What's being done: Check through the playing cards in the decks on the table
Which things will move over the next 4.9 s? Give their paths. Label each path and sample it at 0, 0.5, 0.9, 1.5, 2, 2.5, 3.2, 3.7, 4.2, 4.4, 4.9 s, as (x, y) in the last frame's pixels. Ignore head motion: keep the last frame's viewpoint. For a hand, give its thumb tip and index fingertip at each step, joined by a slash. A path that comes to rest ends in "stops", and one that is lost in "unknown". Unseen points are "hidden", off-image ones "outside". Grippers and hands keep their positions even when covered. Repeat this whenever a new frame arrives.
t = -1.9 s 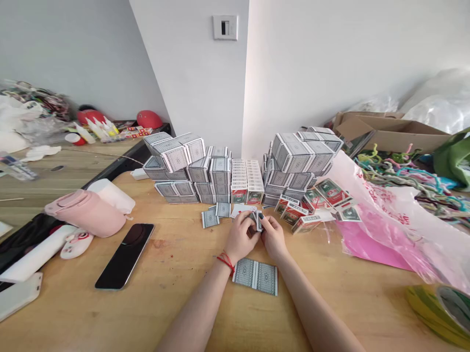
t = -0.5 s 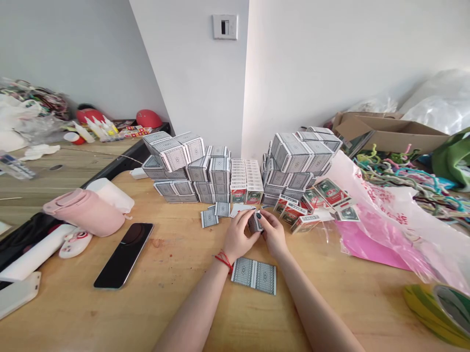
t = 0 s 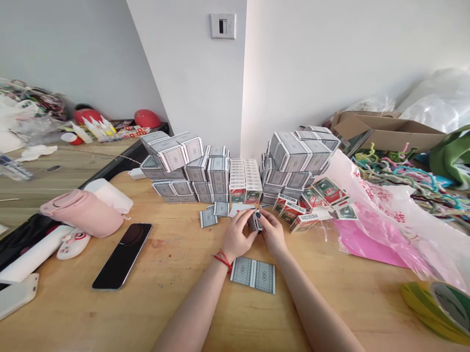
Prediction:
left hand: (254, 232)/(256, 212) (257, 230)/(255, 211) (256, 231)/(255, 211) (255, 231)/(253, 212) (256, 232)/(252, 214) (259, 232)/(255, 213) (247, 220)/(252, 215) (250, 225)/(250, 210) (256, 233)/(254, 211) (255, 230)/(252, 209) (248, 229)/(253, 211)
right hand: (261, 216)/(258, 210) (259, 217)/(256, 212) (259, 216)/(260, 211) (257, 218)/(261, 209) (256, 220)/(248, 220) (256, 219)/(253, 211) (251, 226)/(257, 209) (256, 220)/(259, 205) (259, 221)/(258, 209) (259, 222)/(257, 207) (259, 218)/(257, 210)

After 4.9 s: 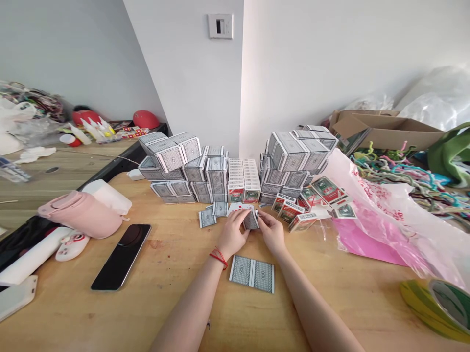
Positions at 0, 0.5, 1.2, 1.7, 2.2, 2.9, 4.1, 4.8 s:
right hand: (258, 218)/(256, 210) (254, 220)/(252, 218) (255, 219)/(249, 224) (255, 220)/(252, 230) (254, 221)/(251, 230) (255, 222)/(250, 226) (252, 224)/(248, 220) (250, 225)/(250, 223)

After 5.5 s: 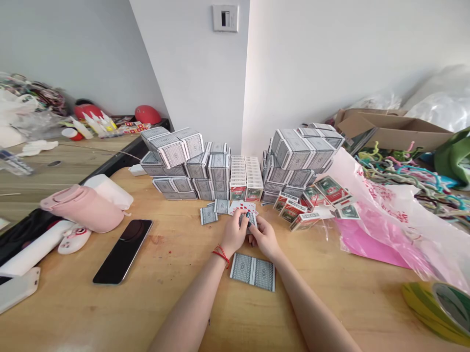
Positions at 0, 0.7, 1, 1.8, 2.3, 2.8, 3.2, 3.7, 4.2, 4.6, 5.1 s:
folded blue-backed playing card square: (249, 222) (249, 225) (250, 227) (251, 227) (252, 226) (258, 216) (263, 215) (264, 214) (263, 215) (268, 213) (268, 213)
red diamonds playing card: (243, 206) (243, 206) (243, 206) (243, 206) (243, 206) (243, 206) (247, 210) (245, 208) (245, 209) (249, 210) (262, 208)
left hand: (246, 217)/(248, 214) (242, 214)/(244, 219) (246, 218)/(247, 226) (248, 215)/(245, 231) (248, 216)/(250, 229) (240, 214)/(243, 218) (249, 221)/(248, 211) (255, 228)/(255, 216) (247, 219)/(251, 213) (254, 225)/(260, 220) (247, 221)/(244, 206)
right hand: (249, 223)/(249, 225) (250, 221)/(251, 222) (253, 218)/(256, 229) (257, 217)/(260, 232) (257, 216)/(260, 230) (267, 213)/(264, 214) (266, 216)/(269, 210) (265, 216)/(268, 209) (266, 214)/(265, 214) (263, 214)/(257, 221) (268, 212)/(265, 218)

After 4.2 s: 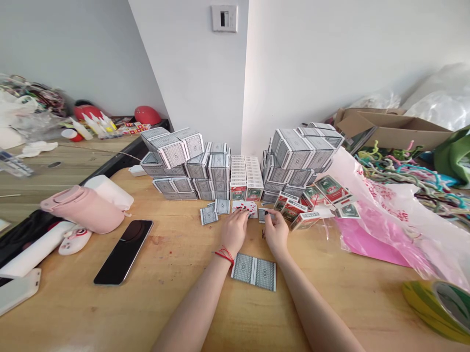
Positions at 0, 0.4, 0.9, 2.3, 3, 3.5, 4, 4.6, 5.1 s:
red diamonds playing card: (246, 208) (250, 209) (262, 208) (263, 208) (258, 209) (258, 209) (251, 218) (251, 219) (255, 218)
red diamonds playing card: hidden (239, 208) (247, 210) (249, 217) (252, 212) (252, 213) (247, 216) stops
left hand: (247, 218)/(252, 213) (255, 224)/(261, 219) (247, 221)/(245, 206) (241, 220)/(250, 210) (255, 223)/(260, 213) (256, 224)/(260, 213) (240, 213)/(239, 206) (242, 212)/(239, 215) (245, 215)/(243, 204)
right hand: (267, 214)/(265, 214) (263, 213)/(258, 220) (269, 212)/(265, 218) (269, 213)/(266, 213) (261, 216)/(257, 213) (260, 215)/(257, 219) (255, 217)/(254, 218) (256, 215)/(258, 224) (259, 216)/(259, 214)

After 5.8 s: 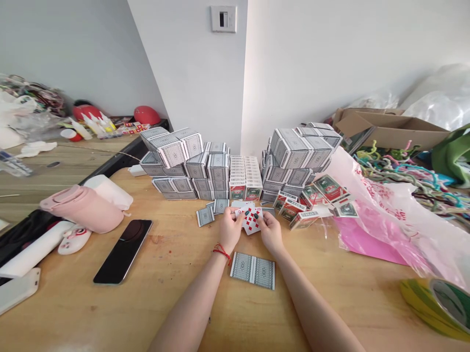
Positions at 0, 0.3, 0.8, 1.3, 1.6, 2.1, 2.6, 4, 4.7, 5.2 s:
left hand: (245, 214)/(239, 212) (244, 213)/(239, 215) (245, 214)/(241, 214) (244, 212)/(240, 211) (245, 214)/(243, 215) (245, 215)/(244, 215) (243, 217)/(248, 214) (251, 219)/(251, 218) (244, 215)/(243, 225) (241, 212)/(241, 227)

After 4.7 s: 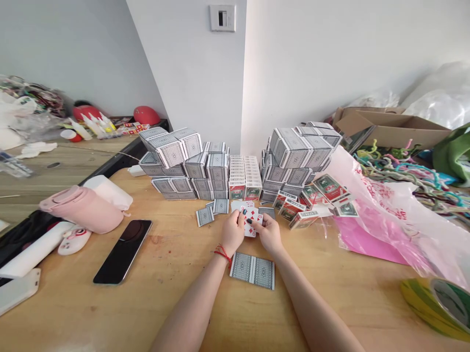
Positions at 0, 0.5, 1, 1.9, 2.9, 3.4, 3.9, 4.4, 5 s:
left hand: (244, 215)/(243, 225) (240, 212)/(240, 227) (240, 214)/(240, 223) (246, 220)/(247, 216) (238, 216)/(241, 222) (247, 219)/(247, 214) (240, 216)/(242, 221) (242, 217)/(244, 225) (250, 219)/(253, 219)
right hand: (250, 221)/(255, 222) (252, 221)/(249, 220) (252, 220)/(248, 218) (257, 216)/(253, 222) (249, 222)/(247, 221) (252, 219)/(249, 222) (261, 213)/(259, 224) (255, 221)/(253, 223) (252, 221)/(255, 227)

